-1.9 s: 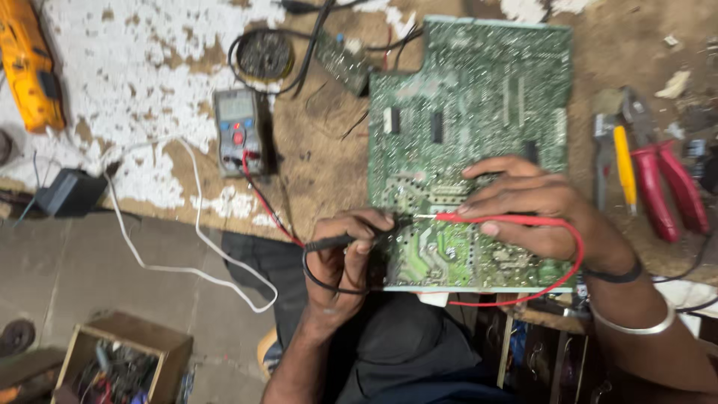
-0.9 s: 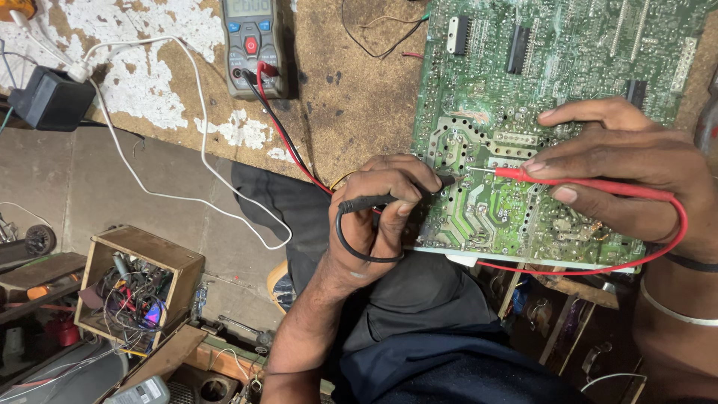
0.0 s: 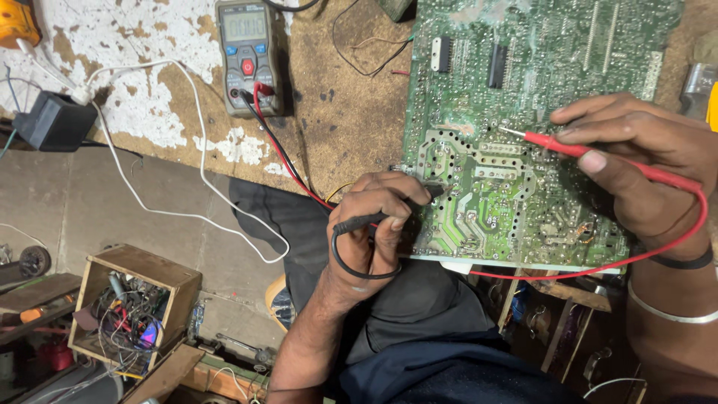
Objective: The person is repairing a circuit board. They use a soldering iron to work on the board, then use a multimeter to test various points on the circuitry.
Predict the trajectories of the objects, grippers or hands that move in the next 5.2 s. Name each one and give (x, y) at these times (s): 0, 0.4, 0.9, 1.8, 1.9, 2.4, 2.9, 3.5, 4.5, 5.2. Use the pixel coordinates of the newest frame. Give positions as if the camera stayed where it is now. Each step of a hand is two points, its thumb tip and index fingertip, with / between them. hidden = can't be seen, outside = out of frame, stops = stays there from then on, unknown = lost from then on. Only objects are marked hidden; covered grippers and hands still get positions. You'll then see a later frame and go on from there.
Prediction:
red multimeter probe: (578, 150) (578, 157) (579, 158) (576, 153) (577, 154) (585, 159) (581, 161) (581, 159) (594, 140) (579, 142)
black multimeter probe: (387, 211) (387, 201) (392, 190) (393, 185) (392, 185) (394, 187) (394, 187) (393, 188) (402, 131) (388, 129)
left hand: (404, 214)/(396, 205) (400, 207)/(395, 194) (398, 197)/(393, 184) (396, 194)/(393, 180) (396, 194)/(393, 180) (392, 193)/(391, 178) (393, 195)/(391, 179) (392, 198)/(393, 182) (394, 135)/(395, 115) (377, 133)/(378, 121)
right hand: (570, 150)/(568, 136) (571, 156)/(568, 143) (574, 159)/(571, 145) (575, 151)/(571, 144) (576, 151)/(571, 144) (585, 157)/(578, 144) (583, 159)/(575, 148) (581, 159)/(574, 147) (601, 152)/(582, 130) (579, 159)/(569, 128)

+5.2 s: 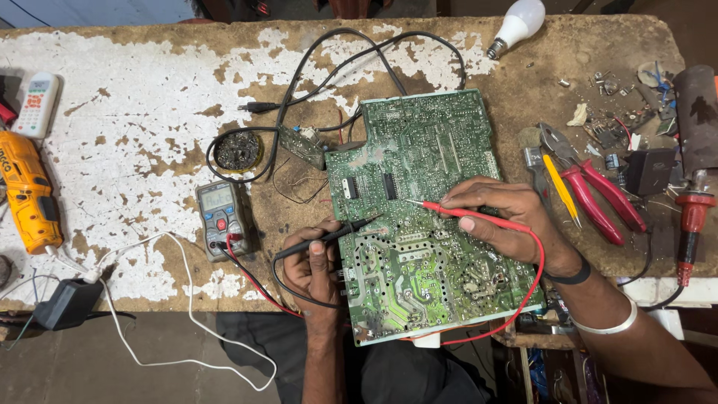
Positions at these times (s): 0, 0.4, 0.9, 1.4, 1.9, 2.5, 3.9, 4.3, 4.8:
red multimeter probe: (457, 212) (455, 205) (452, 205) (437, 210) (453, 203) (450, 204) (436, 228) (435, 227) (444, 229)
left hand: (319, 242)/(320, 233) (317, 244)/(317, 234) (318, 242)/(321, 231) (311, 246)/(317, 223) (311, 245)/(313, 221) (312, 245)/(312, 225) (310, 250)/(320, 234) stops
right hand: (460, 224)/(448, 205) (460, 219)/(451, 195) (455, 214)/(453, 194) (445, 224)/(437, 208) (455, 216)/(455, 201) (456, 216)/(451, 200) (453, 249)/(447, 236) (448, 245)/(437, 231) (451, 236)/(447, 220)

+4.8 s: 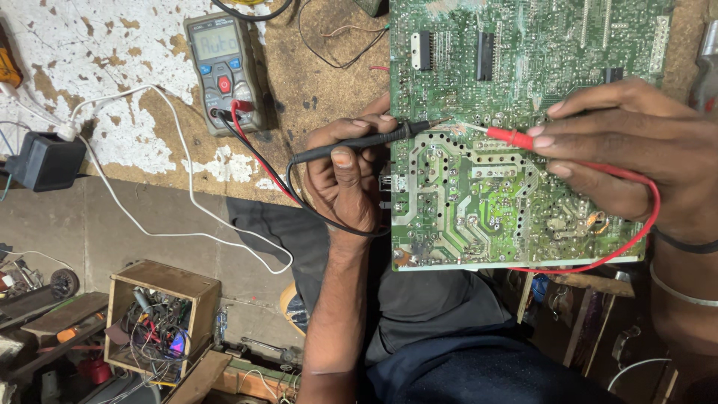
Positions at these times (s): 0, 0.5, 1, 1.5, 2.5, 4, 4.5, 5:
red multimeter probe: (538, 144) (550, 135) (578, 133) (580, 142) (584, 146) (570, 151) (388, 372) (301, 351)
black multimeter probe: (370, 140) (365, 140) (366, 144) (369, 148) (370, 147) (368, 150) (245, 235) (282, 312)
left hand: (343, 152)/(360, 134) (338, 150)/(349, 125) (339, 157)/(349, 130) (345, 162)/(357, 138) (343, 159)/(357, 137) (350, 164)/(368, 138) (244, 252)/(258, 221) (340, 346)/(297, 333)
right hand: (546, 156)/(548, 132) (559, 162)/(562, 139) (574, 164)/(585, 135) (579, 170)/(586, 138) (578, 177)/(586, 143) (580, 183)/(590, 157) (396, 395)/(420, 395) (321, 377)/(296, 374)

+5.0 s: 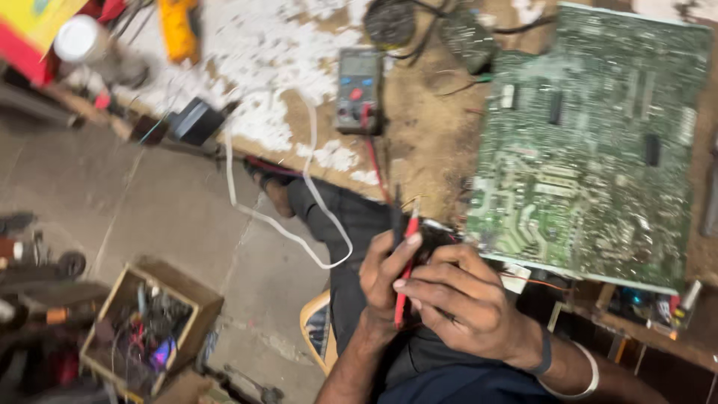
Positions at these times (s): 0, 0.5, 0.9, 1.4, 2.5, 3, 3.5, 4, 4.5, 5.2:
red multimeter probe: (406, 267) (390, 190) (447, 171) (444, 166) (452, 156) stops
black multimeter probe: (396, 233) (389, 148) (436, 130) (429, 136) (443, 134) stops
yellow tweezers: (701, 178) (700, 180) (702, 176) outside (654, 223) (679, 247) (668, 242) (661, 244) (658, 243) (655, 233)
left hand: (433, 276)/(413, 243) (407, 182)/(395, 170) (482, 171)/(458, 153) (481, 174)/(457, 153) (469, 157)/(460, 152) stops
right hand: (416, 297)/(404, 279) outside (717, 189)/outside (715, 202)/outside (629, 130)/(629, 120) (614, 150)/(610, 149) (613, 151)/(605, 151) (602, 154)/(602, 144) (601, 149)/(603, 143) (601, 144)/(600, 137)

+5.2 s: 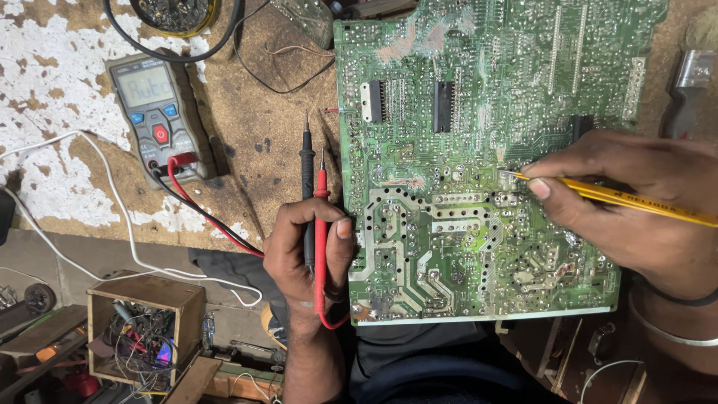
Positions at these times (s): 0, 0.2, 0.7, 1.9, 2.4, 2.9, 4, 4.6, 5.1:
red multimeter probe: (321, 223) (321, 223) (321, 224) (319, 223) (319, 225) (291, 240) (355, 227) stops
black multimeter probe: (307, 185) (307, 185) (308, 185) (304, 187) (305, 190) (246, 193) (370, 168) stops
left hand: (343, 216)/(330, 213) (342, 214)/(329, 211) (342, 216)/(329, 212) (342, 214)/(329, 211) (342, 214)/(329, 212) (344, 230)/(322, 199) (389, 225)/(400, 208) (383, 238)/(393, 208) (384, 234)/(392, 206)
right hand: (529, 178)/(530, 165) (530, 182)/(532, 167) (533, 187)/(532, 173) (536, 197)/(531, 182) (539, 200)/(533, 183) (535, 192)/(533, 175) (543, 188)/(542, 167) (557, 176)/(557, 148) (548, 175)/(550, 158)

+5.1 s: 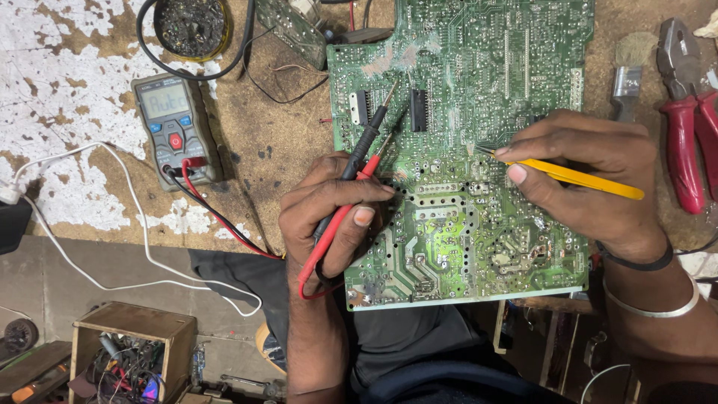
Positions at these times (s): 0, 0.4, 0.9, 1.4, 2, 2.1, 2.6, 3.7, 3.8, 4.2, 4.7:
red multimeter probe: (348, 204) (347, 203) (348, 202) (347, 203) (352, 203) (351, 203) (348, 209) (334, 205) (332, 198) (323, 214) (333, 222)
black multimeter probe: (359, 155) (359, 153) (359, 152) (358, 152) (365, 148) (364, 150) (359, 156) (343, 162) (343, 154) (341, 164) (346, 172)
yellow tweezers: (567, 175) (559, 178) (560, 178) (564, 173) (569, 177) (567, 179) (568, 179) (556, 190) (550, 185) (566, 173) (571, 175)
left hand: (372, 210)/(378, 189) (373, 208)/(378, 187) (374, 207)/(379, 187) (370, 209)/(376, 189) (372, 210)/(380, 190) (373, 209)/(380, 190) (373, 214)/(380, 195) (350, 200)/(363, 185) (351, 197)/(362, 183) (330, 203)/(354, 185) (339, 221)/(360, 203)
right hand: (506, 166)/(506, 152) (504, 169)/(499, 154) (506, 167)/(501, 152) (508, 168)/(502, 153) (515, 171)/(513, 155) (515, 173)/(513, 157) (513, 172)/(512, 151) (510, 193)/(510, 173) (507, 193)/(506, 171) (513, 172)/(512, 156) (514, 172)/(512, 157)

